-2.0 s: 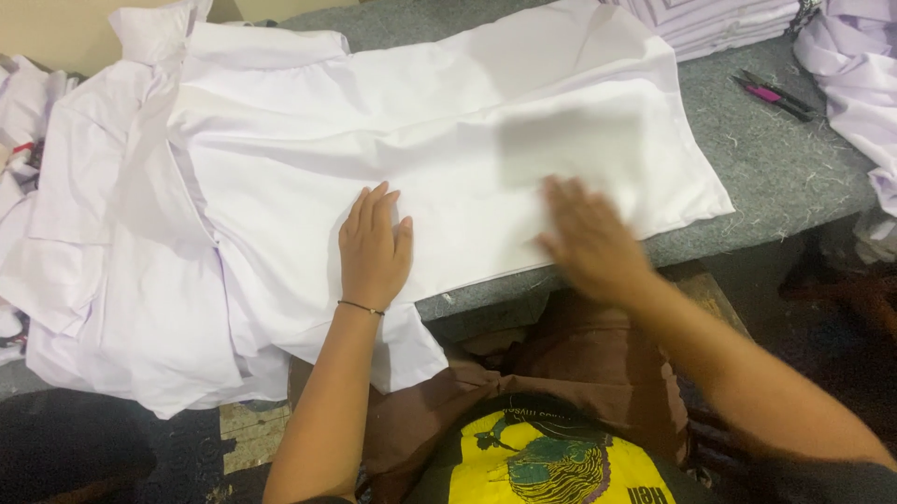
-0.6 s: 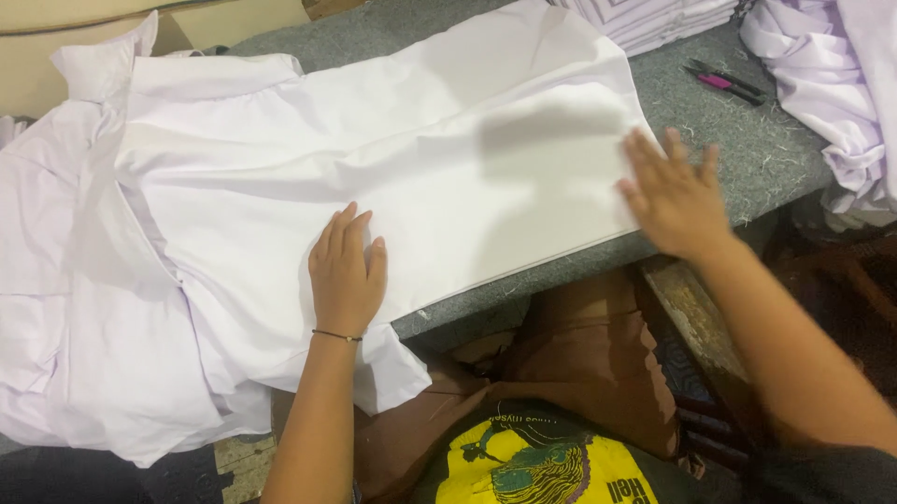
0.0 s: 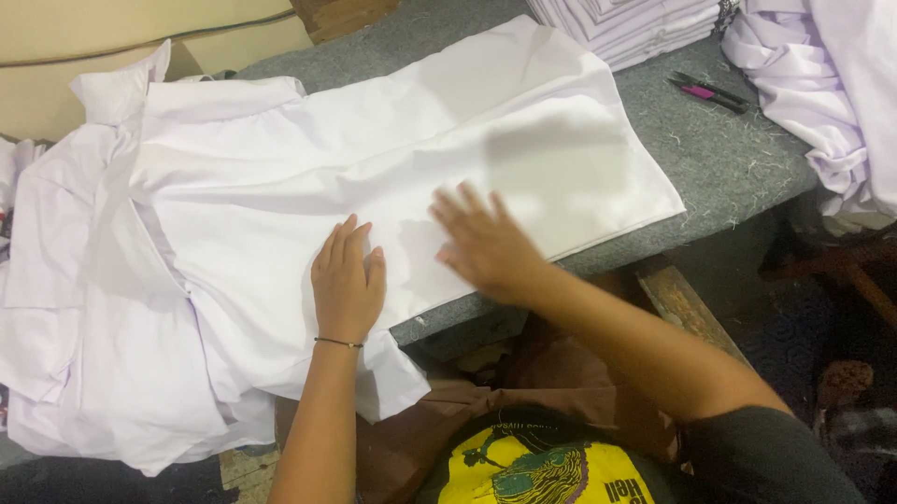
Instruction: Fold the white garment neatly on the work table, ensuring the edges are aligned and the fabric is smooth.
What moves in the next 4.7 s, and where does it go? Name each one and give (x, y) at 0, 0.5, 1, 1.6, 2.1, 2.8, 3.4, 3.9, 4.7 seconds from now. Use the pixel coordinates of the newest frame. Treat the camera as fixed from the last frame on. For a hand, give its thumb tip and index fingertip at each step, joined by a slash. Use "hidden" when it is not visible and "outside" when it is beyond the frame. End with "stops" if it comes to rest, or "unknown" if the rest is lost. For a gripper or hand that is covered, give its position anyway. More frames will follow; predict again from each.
left hand: (375, 251)/(368, 228) (372, 250)/(366, 230) (372, 254)/(365, 234) (380, 250)/(361, 224) (514, 329)/(493, 258) (336, 275)/(293, 244) (283, 320)/(204, 295) (299, 308)/(242, 280) (311, 264)/(251, 237)
right hand: (447, 252)/(440, 218) (572, 170)/(580, 131) (479, 218)/(471, 187) (563, 191)/(562, 150) (585, 185)/(590, 146) (591, 184)/(595, 147) stops

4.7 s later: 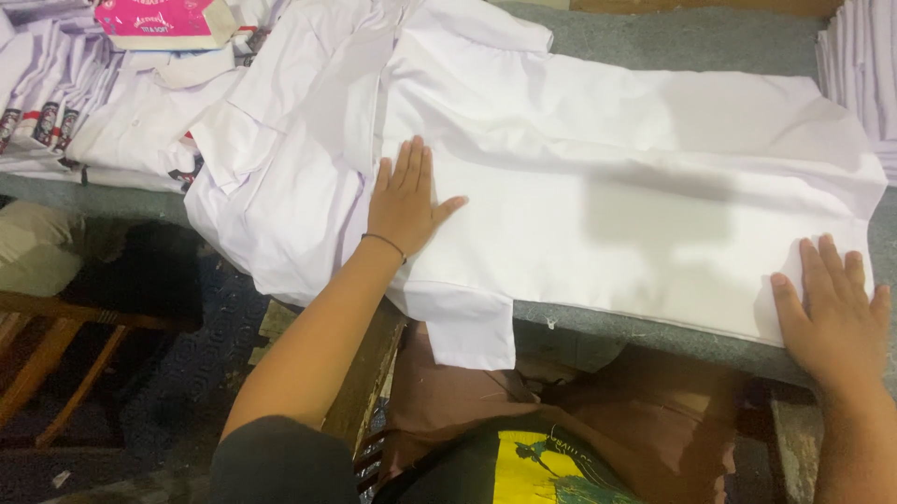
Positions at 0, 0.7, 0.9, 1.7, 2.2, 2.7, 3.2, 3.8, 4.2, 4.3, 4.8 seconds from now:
left hand: (462, 199)/(425, 148) (433, 169)/(428, 132) (474, 229)/(460, 175) (479, 275)/(468, 215) (478, 303)/(491, 256) (509, 408)/(537, 381) (442, 302)/(445, 292) (470, 357)/(496, 344) (527, 224)/(533, 196) (539, 210)/(538, 179) (532, 213)/(520, 178)
right hand: (779, 278)/(805, 243) (781, 277)/(807, 241) (780, 275)/(808, 240) (784, 277)/(810, 242) (778, 278)/(804, 242) (780, 277)/(803, 244) (778, 275)/(803, 242) (774, 275)/(798, 242) (718, 254)/(738, 221) (632, 240)/(642, 203) (660, 237)/(675, 195)

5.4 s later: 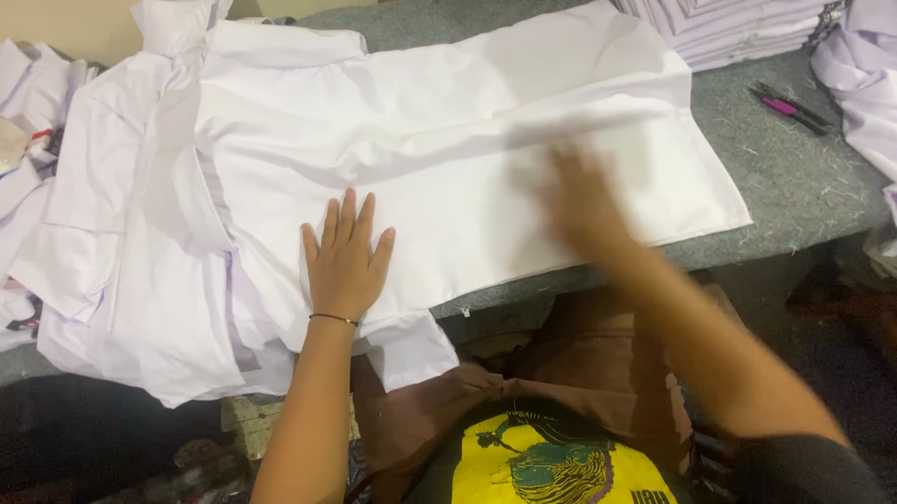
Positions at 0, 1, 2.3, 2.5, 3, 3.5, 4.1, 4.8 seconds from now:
white short-sleeved shirt: (448, 168) (448, 168) (448, 168) (448, 168) (448, 168) (468, 171) (474, 176) (475, 178)
left hand: (390, 231)/(370, 201) (386, 234)/(366, 204) (459, 231)/(446, 192) (461, 239)/(440, 197) (332, 287)/(318, 246) (268, 305)/(243, 290) (262, 298)/(261, 319) (252, 288)/(249, 289)
right hand: (543, 193)/(548, 171) (562, 200)/(560, 174) (464, 234)/(453, 198) (485, 231)/(473, 189) (657, 172)/(663, 134) (720, 169)/(748, 175) (726, 186)/(746, 202) unknown

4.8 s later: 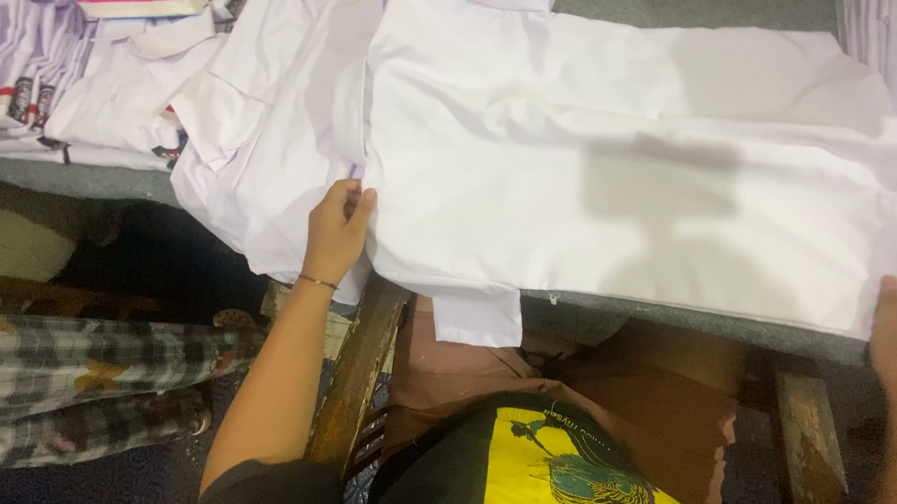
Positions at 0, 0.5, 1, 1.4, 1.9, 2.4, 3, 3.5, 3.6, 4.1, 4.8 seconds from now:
white short-sleeved shirt: (611, 165) (614, 167) (624, 165) (624, 166) (623, 161) (629, 153) stops
left hand: (370, 187)/(364, 189) (365, 184)/(359, 196) (380, 167)/(368, 172) (378, 130)/(369, 130) (381, 138)/(364, 109) (510, 368)/(532, 315) (527, 385)/(557, 340) (534, 218)/(531, 166) (520, 219)/(516, 171) (518, 192)/(510, 149) (538, 170)/(528, 132)

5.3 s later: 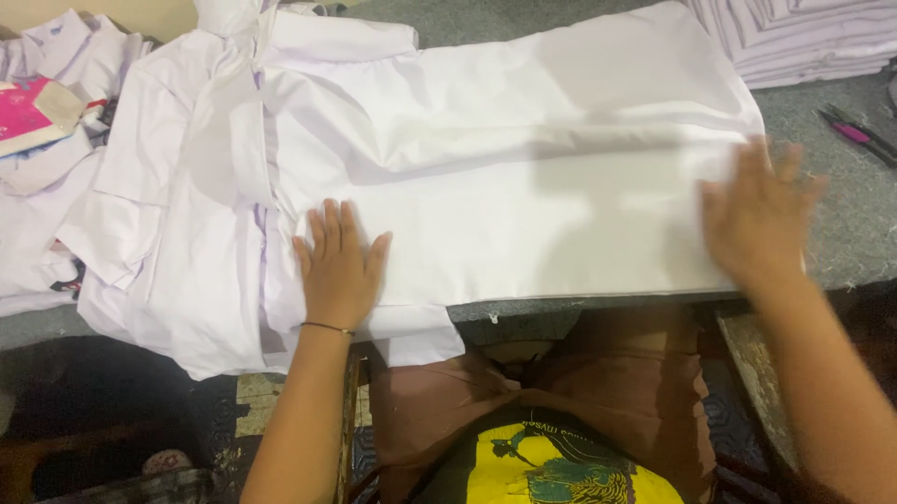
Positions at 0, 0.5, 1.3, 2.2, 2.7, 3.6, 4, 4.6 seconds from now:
white short-sleeved shirt: (505, 171) (505, 171) (505, 171) (492, 195) (491, 177) (490, 171) (492, 154) (492, 154)
left hand: (382, 236)/(343, 202) (479, 228)/(465, 187) (295, 322)/(312, 295) (264, 351)/(281, 346) (257, 270)/(271, 250) (269, 246)/(284, 234) (251, 258)/(264, 205) (448, 213)/(440, 182)
right hand: (704, 182)/(742, 143) (525, 220)/(531, 174) (721, 295)/(702, 262) unknown

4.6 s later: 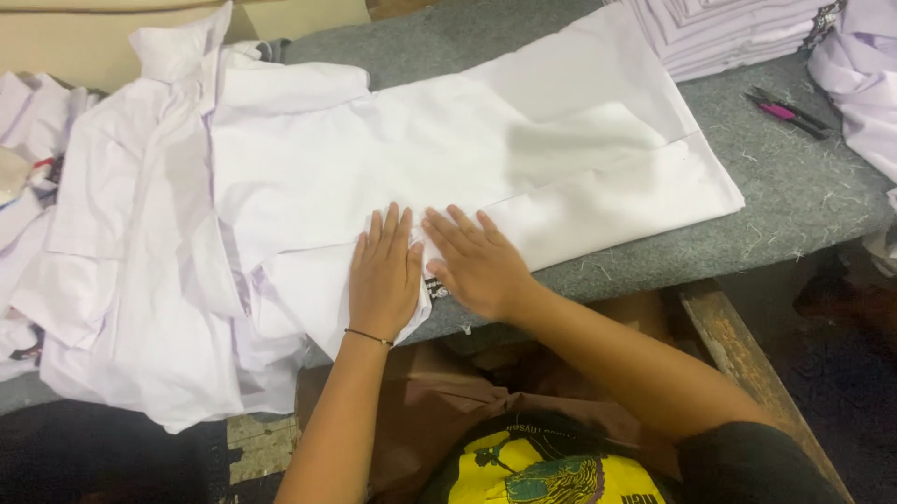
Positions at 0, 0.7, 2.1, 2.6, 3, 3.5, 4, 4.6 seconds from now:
right hand: (428, 267)/(426, 227) (712, 164)/(740, 124) (592, 230)/(579, 205) (683, 186)/(683, 144) (637, 208)/(641, 165) (711, 165)/(728, 131) (625, 215)/(626, 171) (535, 243)/(515, 218)

